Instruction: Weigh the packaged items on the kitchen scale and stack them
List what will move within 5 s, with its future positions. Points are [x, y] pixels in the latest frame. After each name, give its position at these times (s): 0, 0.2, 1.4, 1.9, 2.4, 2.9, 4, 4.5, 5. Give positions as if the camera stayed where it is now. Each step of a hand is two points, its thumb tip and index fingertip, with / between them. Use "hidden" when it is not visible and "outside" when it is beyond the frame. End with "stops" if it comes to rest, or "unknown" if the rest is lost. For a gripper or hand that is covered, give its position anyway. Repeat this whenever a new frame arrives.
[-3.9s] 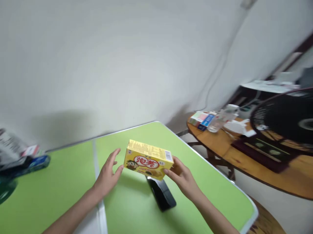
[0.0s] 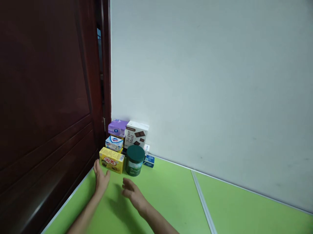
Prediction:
yellow snack box: [112, 160] [112, 160] [112, 160] [112, 160] [114, 167] outside outside outside outside
left hand: [109, 171]/[100, 161] [122, 202]/[122, 188] outside [109, 175]/[104, 164] unknown
right hand: [123, 194]/[122, 179] [137, 231]/[129, 212] unknown

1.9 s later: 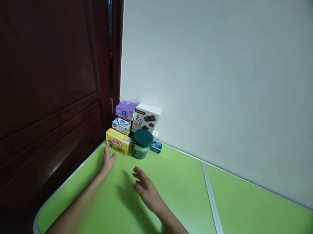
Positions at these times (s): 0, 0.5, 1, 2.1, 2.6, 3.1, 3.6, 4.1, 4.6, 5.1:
yellow snack box: [118, 141] [119, 147] outside outside outside outside outside stops
green lidded jar: [142, 144] [142, 144] [142, 144] [142, 144] [142, 144] [142, 144] [142, 144] [142, 144] [143, 145] [138, 154]
right hand: [133, 185]/[135, 167] [125, 166]/[133, 149] outside outside outside outside outside [194, 227]/[179, 197] [147, 151]/[151, 140] [150, 161]/[147, 147]

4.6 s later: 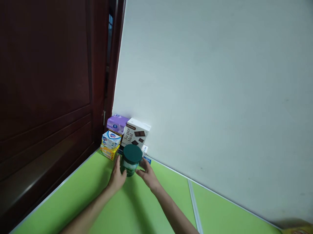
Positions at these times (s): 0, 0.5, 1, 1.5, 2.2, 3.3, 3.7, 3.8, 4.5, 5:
green lidded jar: [132, 160] [126, 170] [121, 174] outside outside outside outside outside outside outside
left hand: [124, 169]/[119, 153] [115, 184]/[112, 166] [120, 187]/[109, 171] outside/[154, 216] outside outside outside outside outside [132, 207]/[138, 199]
right hand: [134, 168]/[139, 155] [137, 178]/[135, 162] [128, 191]/[130, 166] outside/[195, 233] outside outside outside outside outside [143, 217]/[141, 210]

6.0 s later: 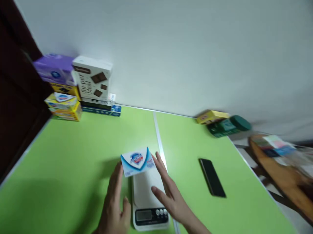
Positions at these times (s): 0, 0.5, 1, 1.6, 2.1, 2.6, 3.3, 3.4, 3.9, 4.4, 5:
white and blue soap box: [137, 161] [154, 183] [157, 183] [233, 170] [231, 147] [232, 139] [229, 140] stops
white and yellow soap box: [62, 100] [62, 100] [62, 100] [62, 100] [62, 100] [62, 100] [62, 100] [62, 100] [62, 103] [81, 110] [156, 180]
left hand: [123, 193]/[119, 166] [131, 202]/[124, 180] [148, 189]/[157, 172] [226, 173]/[235, 162] unknown
right hand: [148, 186]/[151, 157] [186, 207]/[194, 184] [182, 213]/[176, 185] [252, 183]/[250, 174] [248, 156]/[240, 147] [239, 146]/[237, 138] [183, 186]/[172, 180] [159, 181]/[149, 174] [76, 121]/[74, 109] [93, 127]/[93, 107] [175, 200]/[174, 176]

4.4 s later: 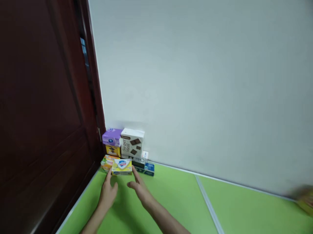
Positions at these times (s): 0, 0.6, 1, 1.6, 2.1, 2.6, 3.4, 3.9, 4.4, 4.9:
white and yellow soap box: [122, 166] outside outside outside outside outside hidden hidden outside outside
orange laundry soap pack: [108, 163] [108, 163] [108, 163] [108, 163] [108, 163] [108, 163] [108, 163] [111, 165] [129, 197] outside
left hand: [116, 183]/[113, 169] outside outside unknown
right hand: [129, 184]/[130, 164] outside outside unknown

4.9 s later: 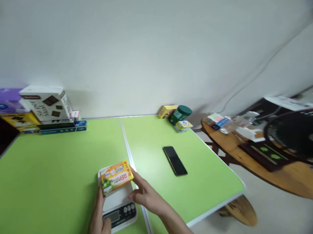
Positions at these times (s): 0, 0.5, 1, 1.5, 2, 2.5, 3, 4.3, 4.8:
orange laundry soap pack: [116, 177] [116, 177] [155, 151] [196, 136] [194, 131] stops
white Super Meal box: [47, 103] [47, 103] [47, 103] [47, 103] [47, 103] [47, 103] [47, 103] [77, 106] [118, 169]
left hand: [106, 219]/[100, 186] [102, 197]/[87, 174] [157, 161]/[145, 146] [196, 141]/[189, 130] [195, 136]/[185, 126] [182, 148]/[182, 142] [115, 164]/[118, 155] [62, 124]/[49, 100] [102, 217]/[90, 182]
right hand: [135, 200]/[128, 165] [141, 186]/[136, 162] [170, 157]/[167, 146] unknown

